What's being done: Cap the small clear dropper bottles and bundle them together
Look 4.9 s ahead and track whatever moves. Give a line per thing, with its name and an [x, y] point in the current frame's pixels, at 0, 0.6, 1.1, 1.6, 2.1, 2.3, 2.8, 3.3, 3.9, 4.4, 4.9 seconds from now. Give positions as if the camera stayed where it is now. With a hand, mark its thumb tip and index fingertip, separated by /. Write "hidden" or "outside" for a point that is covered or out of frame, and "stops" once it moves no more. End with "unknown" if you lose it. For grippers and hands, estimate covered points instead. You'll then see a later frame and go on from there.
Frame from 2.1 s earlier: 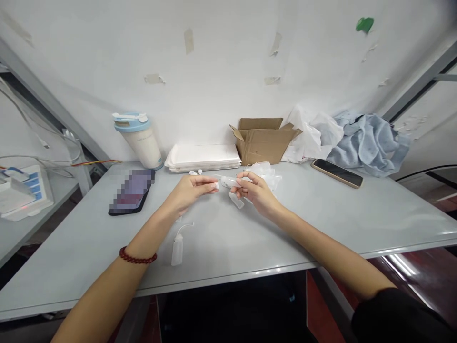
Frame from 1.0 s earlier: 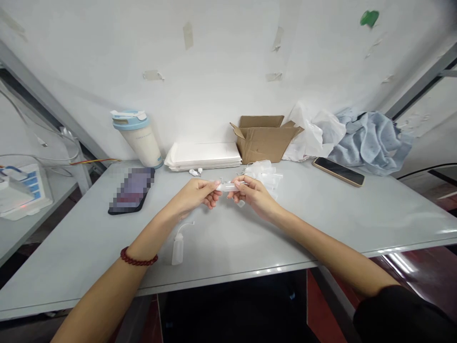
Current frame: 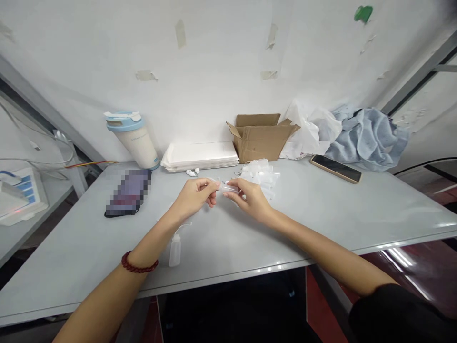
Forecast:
left hand: [223, 183]/[215, 197] [228, 194]/[228, 192] [227, 188]/[216, 203] [226, 189]/[218, 203] [226, 187]/[223, 200] [226, 186]/[216, 205] [228, 192]/[224, 201] [228, 186]/[218, 205] [229, 194]/[225, 198] [227, 185]/[217, 205] [227, 193]/[223, 199]
right hand: [223, 194]/[228, 190] [229, 180]/[239, 197] [229, 183]/[229, 194] [230, 188]/[225, 190] [230, 186]/[228, 187] [230, 188]/[228, 188] [232, 178]/[234, 190] [229, 192]/[225, 186] [231, 180]/[241, 194] [230, 192]/[225, 188] [231, 184]/[243, 196]

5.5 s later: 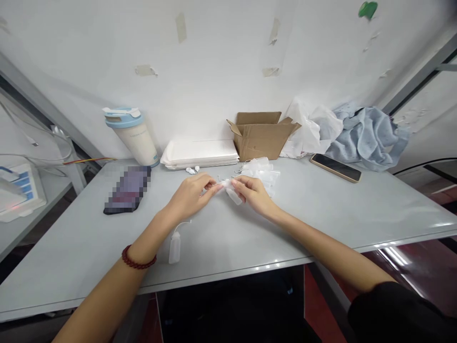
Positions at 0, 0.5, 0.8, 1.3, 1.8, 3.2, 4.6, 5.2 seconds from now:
small clear dropper bottle: [174, 248] [174, 248] [174, 248] [174, 248] [174, 248] [210, 206] [230, 191] [229, 190]
white needle-tip cap: [192, 171] [192, 171] [192, 171] [195, 176] [199, 179] [194, 177] [221, 188] [221, 188]
left hand: [221, 186]/[215, 190] [189, 178]/[196, 174] [189, 179]/[198, 177] [192, 182]/[197, 181] [202, 182]/[202, 179] [206, 172]/[203, 169] [224, 188]/[224, 187] [225, 188]/[224, 188]
right hand: [231, 179]/[234, 192] [233, 184]/[231, 182] [233, 187]/[232, 185] [236, 191]/[232, 187] [218, 206]/[217, 201] [211, 211]/[207, 205] [229, 187]/[229, 185] [223, 182]/[230, 190]

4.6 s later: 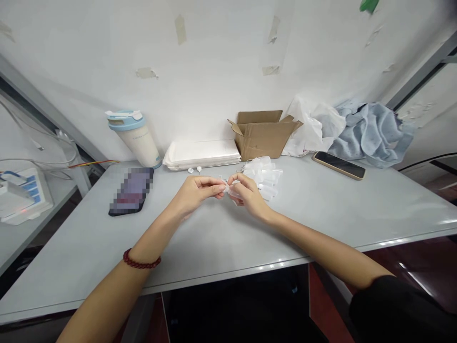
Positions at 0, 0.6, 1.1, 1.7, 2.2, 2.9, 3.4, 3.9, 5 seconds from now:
small clear dropper bottle: [233, 191] [232, 190] [231, 189] [232, 190] [235, 191] [229, 185] stops
left hand: [227, 188]/[227, 187] [228, 188]/[227, 188] [226, 183]/[224, 188] [230, 188]/[227, 193] [232, 189]/[230, 191] [226, 180]/[218, 193] [226, 179]/[222, 192] [225, 182]/[219, 197] [223, 179]/[218, 194]
right hand: [232, 187]/[232, 185] [226, 182]/[233, 190] [227, 185]/[229, 191] [229, 183]/[236, 194] [229, 179]/[232, 191] [225, 179]/[227, 185] [227, 177]/[228, 184] [227, 178]/[227, 184] [225, 185]/[222, 185]

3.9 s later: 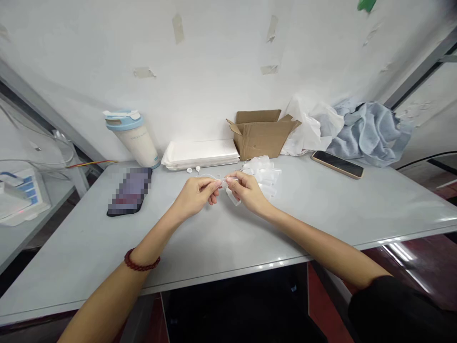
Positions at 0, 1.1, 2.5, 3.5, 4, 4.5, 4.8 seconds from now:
small clear dropper bottle: [228, 184] [225, 183] [235, 181] stops
small clear dropper bottle: hidden hidden [177, 210] [177, 210] [178, 211] [211, 199] [216, 198]
white needle-tip cap: [220, 183] [217, 182] [227, 176] [228, 181] stops
white needle-tip cap: [189, 171] [189, 171] [190, 170] [189, 178] [189, 178] [197, 177] [204, 178]
left hand: [223, 182]/[218, 197] [222, 179]/[216, 194] [185, 176]/[192, 173] [190, 178]/[195, 179] [193, 180]/[192, 180] [202, 176]/[197, 177] [208, 178]/[205, 182]
right hand: [225, 178]/[226, 184] [223, 184]/[220, 185] [232, 178]/[233, 180] [201, 212]/[197, 204] [176, 219]/[177, 216] [205, 212]/[208, 213] [211, 211]/[214, 211]

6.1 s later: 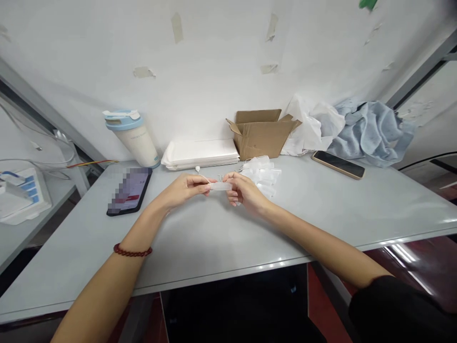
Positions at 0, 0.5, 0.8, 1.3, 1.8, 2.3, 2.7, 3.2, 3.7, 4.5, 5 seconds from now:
small clear dropper bottle: [221, 187] [224, 184] [225, 183] [225, 184] [229, 185] [225, 184] [226, 184] [229, 186] [226, 184] [228, 186] [232, 180]
white needle-tip cap: [209, 186] [214, 184] [217, 182] [216, 184] [220, 184] [217, 184] [218, 185] [221, 186] [218, 184] [220, 185] [223, 178]
left hand: [213, 187]/[215, 190] [219, 183]/[216, 186] [221, 184]/[220, 184] [222, 181]/[219, 194] [225, 188]/[222, 192] [219, 180]/[219, 192] [222, 180]/[219, 196] [219, 187]/[221, 191] [223, 181]/[219, 192] [224, 189]/[215, 202] [201, 178]/[203, 179]
right hand: [227, 180]/[226, 182] [223, 180]/[228, 190] [225, 172]/[230, 190] [226, 175]/[236, 191] [226, 172]/[239, 189] [226, 184]/[221, 181] [225, 182]/[223, 184] [224, 173]/[239, 187] [225, 180]/[225, 184] [227, 174]/[234, 190] [229, 177]/[229, 176]

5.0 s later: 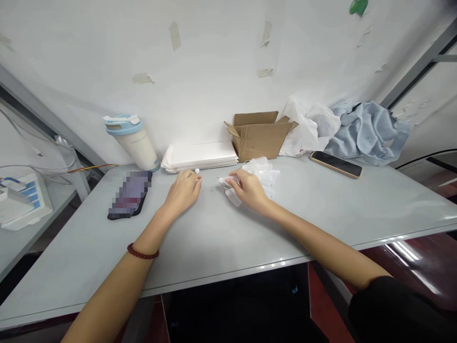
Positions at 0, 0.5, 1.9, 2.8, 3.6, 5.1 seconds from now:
small clear dropper bottle: hidden hidden [166, 213] [220, 193] [223, 190] [229, 190]
white needle-tip cap: [197, 171] [198, 171] [178, 169] [206, 187] [216, 184] [219, 188]
left hand: [200, 180]/[203, 181] [202, 179]/[202, 172] [187, 167]/[180, 168] [212, 184]/[213, 185] [221, 185]/[221, 193] [224, 187]/[221, 188]
right hand: [228, 179]/[228, 178] [230, 185]/[229, 182] [158, 214]/[164, 204] [219, 205]/[215, 183] [220, 199]/[218, 181] [227, 187]/[226, 186]

